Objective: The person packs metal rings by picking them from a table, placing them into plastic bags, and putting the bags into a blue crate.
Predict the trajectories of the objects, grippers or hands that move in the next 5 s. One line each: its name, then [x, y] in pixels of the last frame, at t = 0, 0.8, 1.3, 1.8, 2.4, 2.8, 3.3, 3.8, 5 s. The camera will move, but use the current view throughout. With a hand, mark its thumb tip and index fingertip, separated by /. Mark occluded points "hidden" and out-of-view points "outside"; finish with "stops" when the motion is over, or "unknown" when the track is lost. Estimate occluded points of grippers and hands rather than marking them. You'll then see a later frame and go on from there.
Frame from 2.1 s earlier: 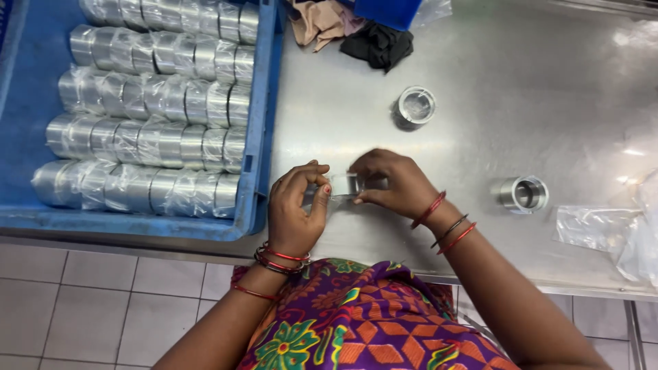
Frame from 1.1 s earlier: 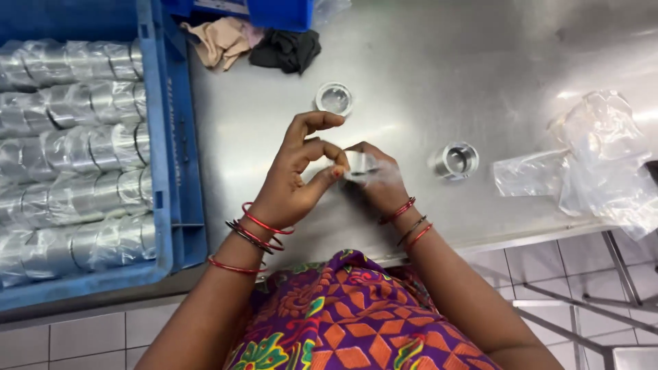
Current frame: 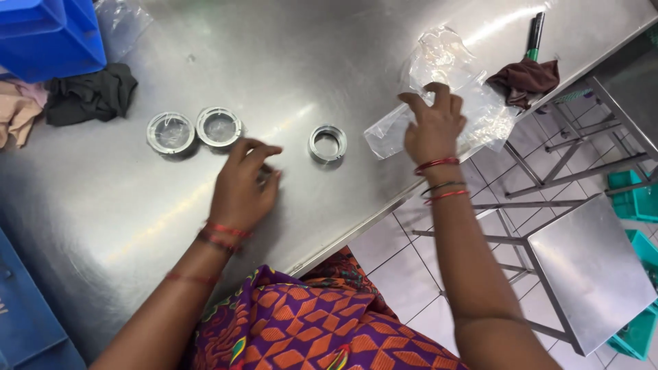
clear plastic bag: [393, 132] [269, 135] [209, 182] [213, 219] [210, 223] [218, 225] [222, 223] [212, 226] [222, 212]
left hand: [276, 174]/[278, 152] [234, 107]/[234, 98] [171, 160]/[181, 184] [219, 199]/[197, 165] [179, 176]/[188, 176] [199, 183]/[200, 185] [178, 178]/[199, 173] [195, 175]/[170, 169] [170, 153]/[199, 156]
right hand: [410, 128]/[397, 105] [313, 124]/[307, 122] [250, 153]/[237, 163] [222, 188]/[244, 198] [226, 175]/[234, 191] [220, 174]/[221, 181] [218, 166]/[229, 175] [196, 163]/[225, 172] [207, 139]/[212, 158]

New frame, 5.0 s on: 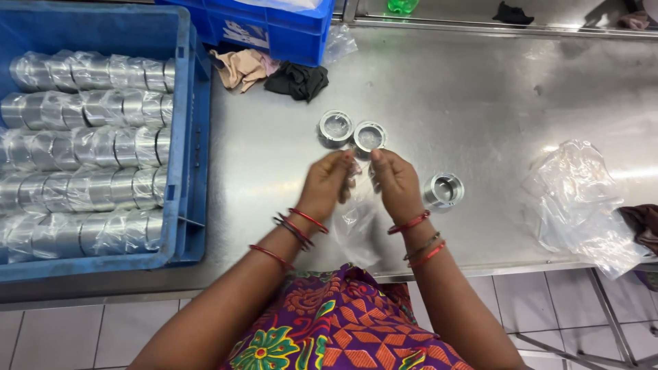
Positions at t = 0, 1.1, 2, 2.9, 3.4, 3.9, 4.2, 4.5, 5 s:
clear plastic bag: [358, 211] [340, 187] [355, 208] [346, 213] [349, 214] [354, 217] [350, 218] [354, 220] [357, 217]
left hand: [347, 154]/[360, 165] [298, 146]/[294, 129] [338, 158]/[336, 178] [342, 181]/[340, 179] [350, 178]/[349, 175] [353, 177]/[349, 180] [350, 174]/[354, 176] [354, 178]/[356, 178] [350, 177]/[355, 183]
right hand: [376, 156]/[367, 170] [377, 179]/[373, 179] [368, 179]/[362, 190] [369, 170]/[363, 182] [362, 184]/[360, 187] [373, 175]/[362, 181] [366, 182]/[365, 181] [371, 180]/[376, 181] [378, 172]/[372, 184]

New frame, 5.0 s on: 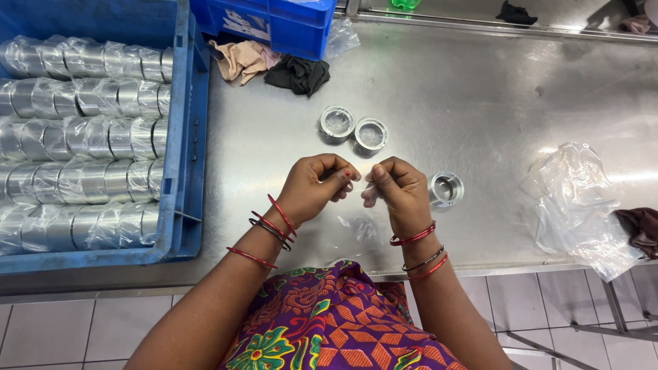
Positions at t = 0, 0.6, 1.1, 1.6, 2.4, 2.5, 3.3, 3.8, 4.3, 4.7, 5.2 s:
shiny metal ring: [445, 189] [445, 189] [445, 189] [445, 189] [445, 189] [445, 189] [445, 189] [445, 189] [441, 192] [394, 217] [371, 204]
clear plastic bag: [356, 213] [333, 183] [352, 209] [334, 216] [340, 214] [342, 210] [362, 210] [349, 202] [315, 194] [318, 193] [374, 187]
left hand: [350, 172]/[355, 178] [277, 138]/[281, 133] [358, 193]/[353, 189] [351, 181]/[347, 181] [347, 188]/[344, 182] [348, 191]/[339, 189] [365, 209]/[357, 187] [341, 194]/[332, 168] [372, 210]/[370, 208] [370, 205]/[371, 199] [368, 177]/[366, 175]
right hand: [379, 167]/[372, 179] [363, 189]/[356, 195] [375, 183]/[373, 197] [361, 189]/[359, 200] [365, 186]/[376, 187] [363, 191]/[373, 185] [385, 207]/[387, 209] [375, 221]/[385, 220] [423, 210]/[457, 174] [405, 217]/[412, 186] [362, 224]/[363, 187]

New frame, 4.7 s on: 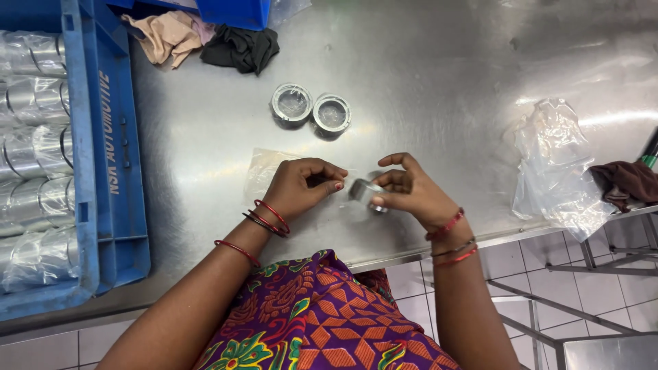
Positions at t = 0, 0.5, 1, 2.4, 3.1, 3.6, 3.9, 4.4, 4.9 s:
metal ring in clear plastic bag: [291, 104] [291, 104] [291, 104] [291, 104] [68, 5] outside outside [7, 15] outside
shiny metal ring: [367, 195] [342, 183] [324, 172] outside [46, 10] stops
clear plastic bag: [283, 177] [340, 168] [323, 179] outside [46, 10] stops
left hand: [339, 186]/[341, 179] [324, 163]/[321, 162] [304, 203]/[303, 191] [6, 37]/outside outside outside outside outside outside
right hand: [377, 195]/[384, 160] [332, 207]/[332, 167] [327, 180]/[319, 165] [116, 18]/[98, 10] [42, 37]/outside [91, 24]/[52, 13] [269, 106]/[262, 101] [266, 132]/[260, 124] [321, 118]/[324, 106]

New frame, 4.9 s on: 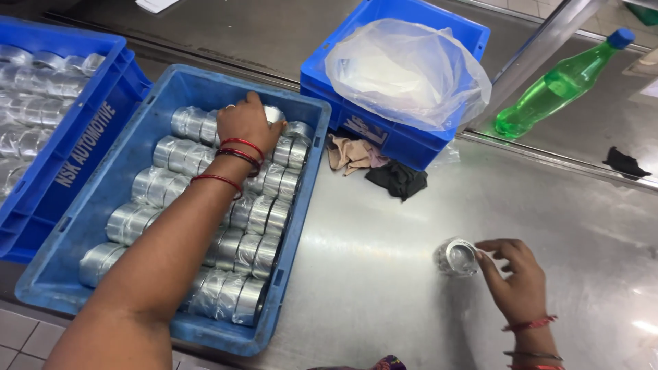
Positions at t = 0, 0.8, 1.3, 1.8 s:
metal ring in clear plastic bag: [456, 257] [473, 252] [290, 120] [264, 106]
left hand: [285, 127]/[251, 108] [240, 129]/[232, 121] [219, 123]/[231, 111] [260, 104]/[241, 109]
right hand: [476, 255]/[479, 246] [453, 267]/[488, 232] [281, 146]/[270, 102] [293, 135]/[272, 131]

